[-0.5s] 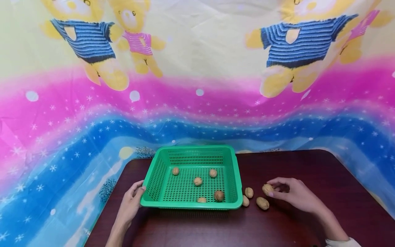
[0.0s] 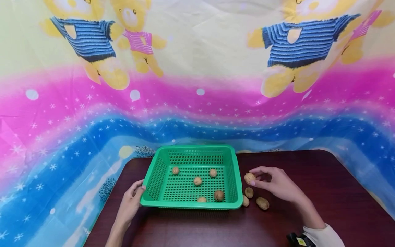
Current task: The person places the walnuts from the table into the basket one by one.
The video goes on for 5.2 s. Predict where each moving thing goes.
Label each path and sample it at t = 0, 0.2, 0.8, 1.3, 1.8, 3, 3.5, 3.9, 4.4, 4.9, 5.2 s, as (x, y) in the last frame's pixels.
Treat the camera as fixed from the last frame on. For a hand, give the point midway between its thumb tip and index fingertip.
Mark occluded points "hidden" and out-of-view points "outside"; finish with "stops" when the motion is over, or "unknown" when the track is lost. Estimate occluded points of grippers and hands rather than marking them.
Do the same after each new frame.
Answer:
light brown walnut: (250, 178) (243, 177) (219, 179) (207, 183) (206, 186) (208, 196) stops
right hand: (252, 178) (245, 177) (220, 180) (208, 185) (207, 188) (254, 179) (269, 191) (273, 200) (267, 204) stops

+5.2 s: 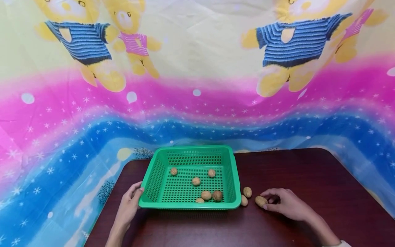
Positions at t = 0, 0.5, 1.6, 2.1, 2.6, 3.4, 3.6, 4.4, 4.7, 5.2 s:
oblong brown walnut: (261, 202) (256, 187) (216, 174) (201, 178) (204, 177) (208, 186) stops
right hand: (264, 203) (258, 187) (219, 175) (203, 179) (205, 178) (227, 165) (236, 163) (255, 182) (254, 188) (249, 194)

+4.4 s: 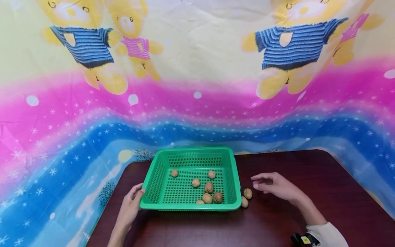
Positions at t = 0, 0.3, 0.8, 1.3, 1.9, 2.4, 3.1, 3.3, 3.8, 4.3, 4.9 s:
tan walnut with dark seam: (248, 193) (248, 193) (247, 194) (248, 185) (233, 168) (211, 171) (196, 180) (196, 182) (199, 184) (170, 189) (170, 189)
right hand: (255, 183) (254, 189) (249, 196) (250, 185) (237, 168) (214, 171) (198, 181) (199, 183) (200, 186) (205, 174) (244, 169)

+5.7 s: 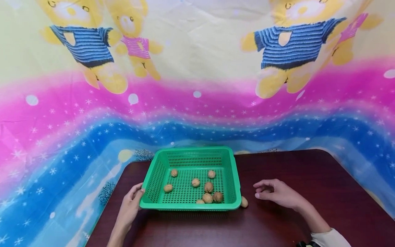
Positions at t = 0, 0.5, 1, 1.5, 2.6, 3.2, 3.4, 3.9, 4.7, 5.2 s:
pale tan walnut: (244, 202) (244, 202) (244, 200) (247, 192) (227, 175) (207, 176) (201, 177) (191, 181) (181, 189) (181, 189)
right hand: (257, 192) (249, 199) (243, 204) (247, 192) (229, 175) (210, 178) (204, 180) (194, 184) (196, 184) (219, 170)

